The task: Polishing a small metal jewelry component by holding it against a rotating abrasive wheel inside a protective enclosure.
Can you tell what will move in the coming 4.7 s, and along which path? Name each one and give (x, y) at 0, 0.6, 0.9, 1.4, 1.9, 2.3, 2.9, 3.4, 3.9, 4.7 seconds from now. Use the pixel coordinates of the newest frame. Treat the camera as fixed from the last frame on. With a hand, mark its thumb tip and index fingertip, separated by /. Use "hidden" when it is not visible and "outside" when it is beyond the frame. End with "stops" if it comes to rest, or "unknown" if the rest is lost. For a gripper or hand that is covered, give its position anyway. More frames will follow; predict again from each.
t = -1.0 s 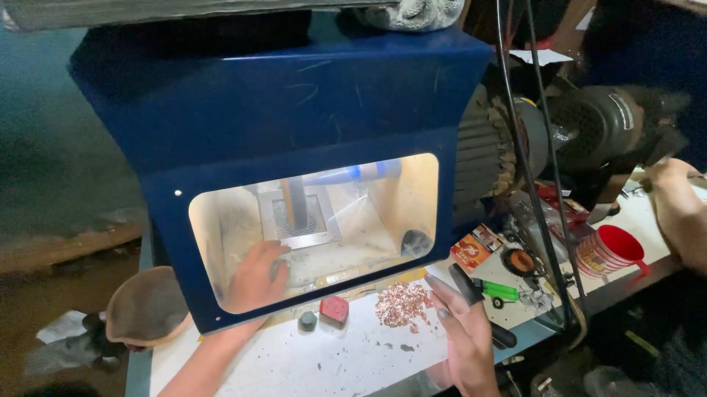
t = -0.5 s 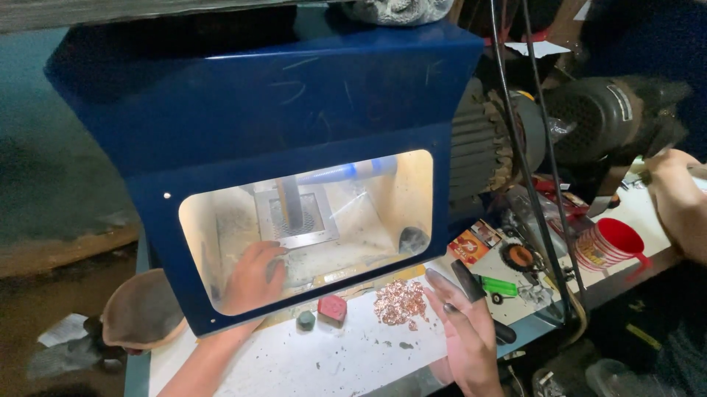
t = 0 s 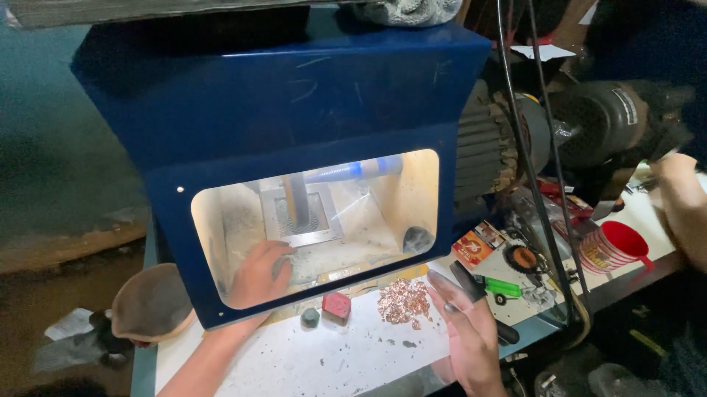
right hand: (446, 303)/(448, 269) (444, 301)/(439, 277) (456, 309)/(459, 276) outside (671, 321)/(659, 299) (679, 306)/(660, 276) (672, 271)/(658, 270) (670, 271)/(660, 269) (677, 284)/(650, 253) (671, 279)/(664, 255)

